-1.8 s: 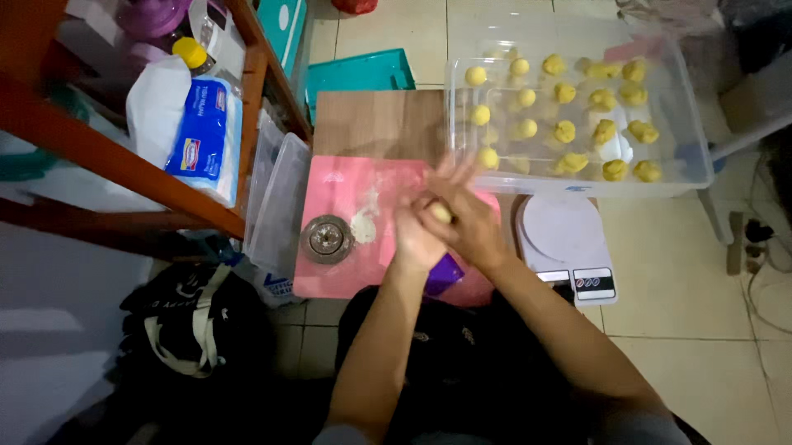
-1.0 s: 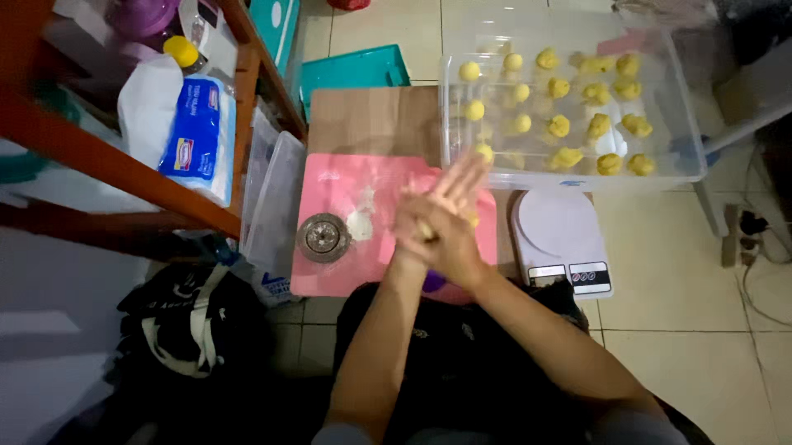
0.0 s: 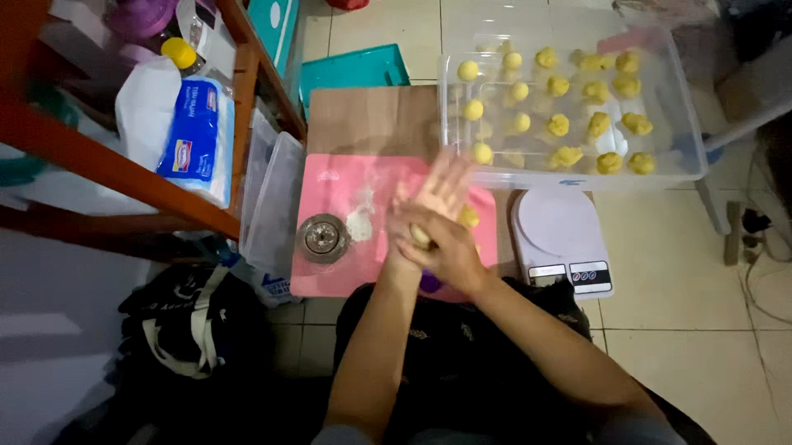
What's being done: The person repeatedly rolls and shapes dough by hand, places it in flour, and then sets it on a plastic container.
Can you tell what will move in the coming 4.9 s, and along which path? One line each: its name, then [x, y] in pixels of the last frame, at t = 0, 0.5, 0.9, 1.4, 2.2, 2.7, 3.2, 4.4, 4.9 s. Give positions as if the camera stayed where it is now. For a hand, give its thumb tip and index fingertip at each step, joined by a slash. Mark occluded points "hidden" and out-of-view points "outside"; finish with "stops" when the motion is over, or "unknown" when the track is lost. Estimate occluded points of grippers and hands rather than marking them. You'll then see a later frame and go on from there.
yellow dough ball: [420, 234] [407, 210] [421, 213] [471, 188] [465, 197] [463, 187] [464, 194] [456, 197] [463, 187]
left hand: [406, 174]/[447, 154] [377, 164]/[421, 141] [365, 169]/[421, 137] [444, 169]/[464, 173] [448, 175]/[471, 183] [453, 179]/[464, 172] [454, 175]/[464, 167] [452, 175]/[468, 172] [463, 180]/[473, 162]
right hand: [399, 235]/[407, 205] [447, 189]/[461, 150] [419, 233]/[424, 193] [468, 198]/[475, 168] [468, 194]/[465, 186] [475, 191]/[484, 174] [473, 192]/[476, 187] [482, 192]/[481, 185] [468, 194]/[474, 189]

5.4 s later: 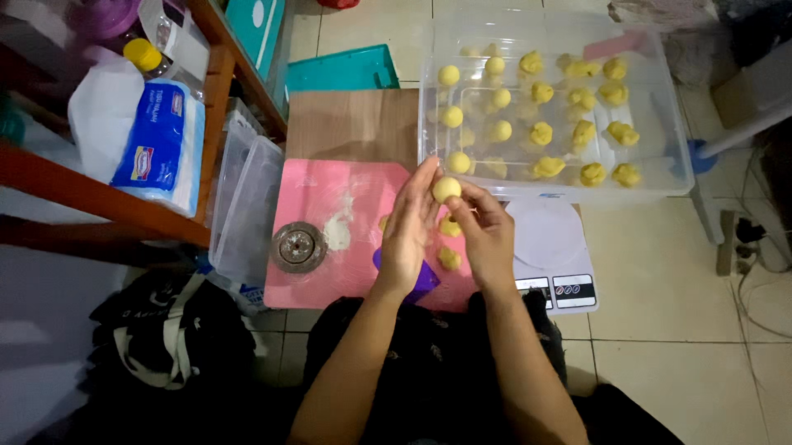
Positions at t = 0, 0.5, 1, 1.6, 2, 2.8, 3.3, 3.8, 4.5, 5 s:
yellow dough ball: [447, 190] [435, 186] [351, 210] [335, 206] [328, 203] [490, 173] stops
yellow dough piece: [547, 167] [547, 167] [547, 167] [547, 167] [547, 167] hidden hidden [547, 167] [378, 210] hidden
left hand: [410, 192]/[431, 161] [411, 193]/[432, 167] [326, 188]/[323, 160] [214, 210]/[228, 174] [235, 195]/[248, 167] [255, 184]/[272, 163] [265, 179]/[283, 157] [274, 173]/[293, 157] [366, 165]/[391, 143] [374, 188]/[403, 174]
right hand: [447, 200]/[452, 182] [457, 194]/[464, 176] [374, 211]/[378, 198] [348, 229]/[351, 229] [346, 201]/[346, 197] [505, 162]/[511, 164] [509, 162]/[520, 161] [543, 169]/[548, 157] [411, 217]/[417, 188] [362, 213]/[359, 181]

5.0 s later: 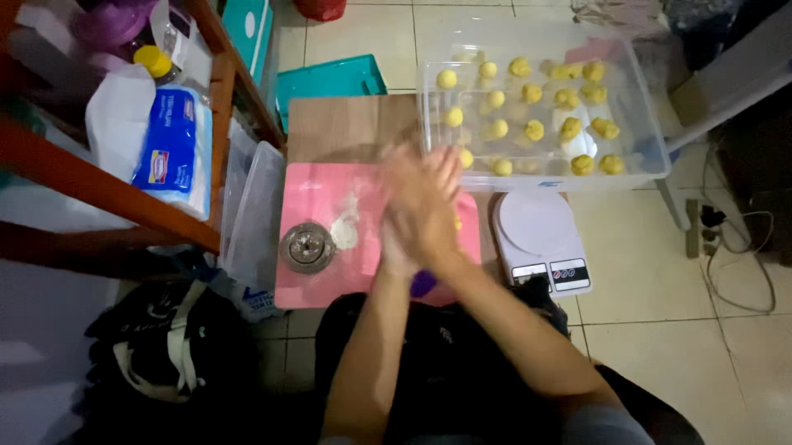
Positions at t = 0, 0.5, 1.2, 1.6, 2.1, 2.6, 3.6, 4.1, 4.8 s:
left hand: [390, 182]/[417, 168] [369, 187]/[397, 163] [363, 177]/[410, 150] [375, 180]/[429, 157] [359, 181]/[416, 157] [370, 177]/[430, 155] [357, 179]/[406, 152] [385, 173]/[433, 161] [380, 187]/[428, 159]
right hand: [388, 202]/[384, 172] [388, 206]/[378, 186] [379, 233]/[378, 219] [388, 219]/[391, 210] [400, 241]/[397, 235] [357, 263]/[354, 248] [396, 205]/[416, 175] [385, 227]/[389, 215] [377, 230]/[386, 214]

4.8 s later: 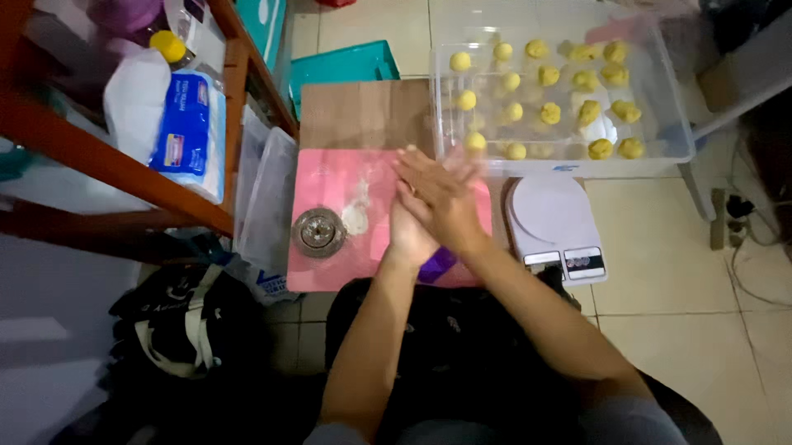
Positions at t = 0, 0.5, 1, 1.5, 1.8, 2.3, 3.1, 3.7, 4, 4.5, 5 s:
left hand: [388, 171]/[437, 143] [375, 165]/[424, 135] [387, 161]/[447, 141] [370, 166]/[422, 138] [383, 160]/[415, 135] [389, 162]/[444, 137] [378, 156]/[420, 133] [382, 165]/[426, 138] [381, 162]/[425, 138] [394, 170]/[433, 139] [373, 157]/[417, 133]
right hand: [385, 215]/[394, 199] [397, 221]/[393, 208] [380, 220]/[380, 207] [394, 216]/[392, 194] [387, 220]/[387, 200] [378, 220]/[381, 202] [393, 214]/[393, 196] [394, 218]/[394, 203] [388, 221]/[392, 205] [399, 219]/[400, 201] [393, 221]/[393, 200]

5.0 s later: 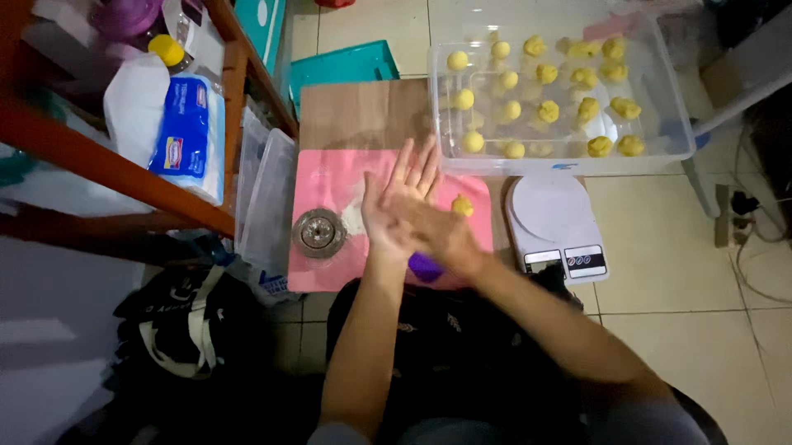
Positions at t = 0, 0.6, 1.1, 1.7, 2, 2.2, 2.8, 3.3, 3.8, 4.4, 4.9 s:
yellow dough piece: hidden hidden [424, 199] [419, 212] [413, 216] [416, 229] [414, 209] [466, 181] [460, 190] stops
left hand: [372, 159]/[415, 134] [386, 167]/[432, 144] [394, 155]/[434, 151] [406, 175]/[444, 144] [373, 169]/[421, 141] [379, 169]/[421, 140] [365, 166]/[423, 135] [435, 175]/[460, 168] [450, 185]/[456, 184] [445, 182]/[458, 184] [442, 178]/[445, 184]
right hand: [392, 223]/[392, 202] [383, 226]/[389, 205] [389, 211]/[394, 193] [394, 225]/[397, 200] [392, 218]/[398, 199] [385, 220]/[390, 187] [412, 232]/[417, 191] [461, 193]/[472, 164] [450, 200]/[458, 165] [490, 185]/[493, 143] [449, 193]/[447, 173]

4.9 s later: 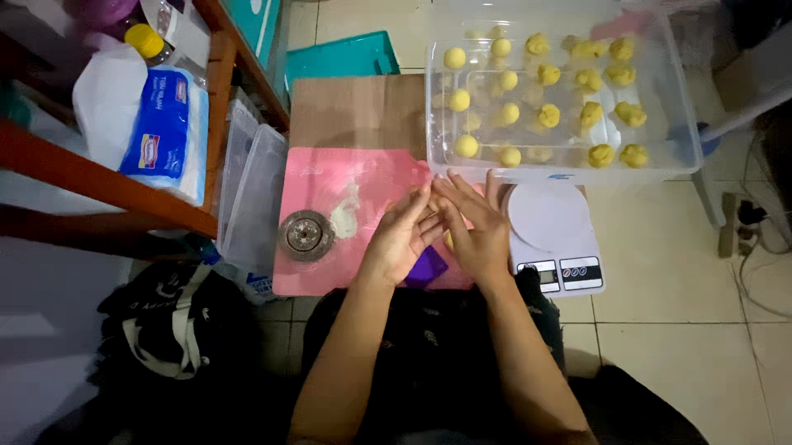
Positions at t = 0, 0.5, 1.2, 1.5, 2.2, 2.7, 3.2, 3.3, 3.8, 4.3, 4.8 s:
left hand: [431, 187]/[435, 192] [436, 192]/[434, 175] [430, 184]/[443, 189] [431, 193]/[439, 174] [427, 185]/[441, 175] [428, 181]/[448, 176] [438, 189]/[446, 171] [437, 189]/[446, 172] [428, 176]/[439, 183] [419, 177]/[438, 172] [428, 183]/[441, 170]
right hand: [438, 203]/[437, 182] [458, 196]/[463, 161] [453, 196]/[446, 182] [439, 205]/[447, 172] [447, 199]/[459, 178] [446, 200]/[448, 194] [437, 203]/[453, 185] stops

